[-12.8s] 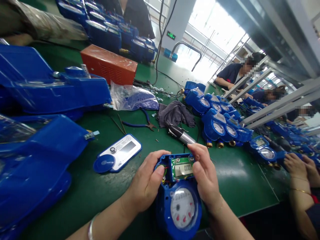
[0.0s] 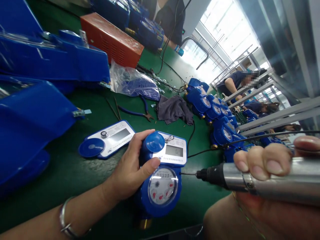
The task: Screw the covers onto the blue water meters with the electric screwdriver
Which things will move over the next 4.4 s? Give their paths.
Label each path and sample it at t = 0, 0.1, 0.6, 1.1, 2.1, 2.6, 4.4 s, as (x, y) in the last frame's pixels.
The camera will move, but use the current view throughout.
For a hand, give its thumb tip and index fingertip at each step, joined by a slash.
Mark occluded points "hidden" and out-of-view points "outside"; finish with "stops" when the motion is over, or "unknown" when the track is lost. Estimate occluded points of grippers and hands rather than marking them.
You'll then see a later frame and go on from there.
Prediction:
blue water meter with white cover: (162, 172) (162, 172) (161, 173) (161, 174) (162, 175) (161, 176) (140, 162)
silver and black electric screwdriver: (278, 177) (273, 176) (242, 167) (238, 168) (239, 170) (241, 171) (289, 99)
left hand: (158, 158)/(153, 133) (158, 157)/(153, 133) (159, 159)/(154, 135) (158, 158)/(154, 134) (159, 159)/(155, 135) (159, 159)/(156, 135) (133, 139)/(131, 121)
right hand: outside/(312, 149) outside/(283, 143) (291, 185)/(241, 146) (288, 176)/(238, 149) (294, 191)/(241, 154) (302, 187)/(243, 153) (269, 118)/(269, 121)

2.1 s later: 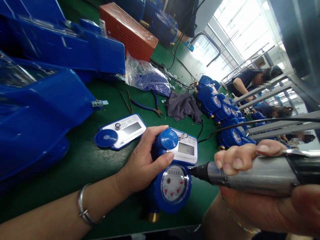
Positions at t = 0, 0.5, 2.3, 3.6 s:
blue water meter with white cover: (173, 170) (172, 170) (149, 155) hidden
silver and black electric screwdriver: (267, 175) (271, 176) outside (319, 92)
left hand: (171, 154)/(167, 130) (171, 153)/(167, 130) (144, 132)/(143, 114) unknown

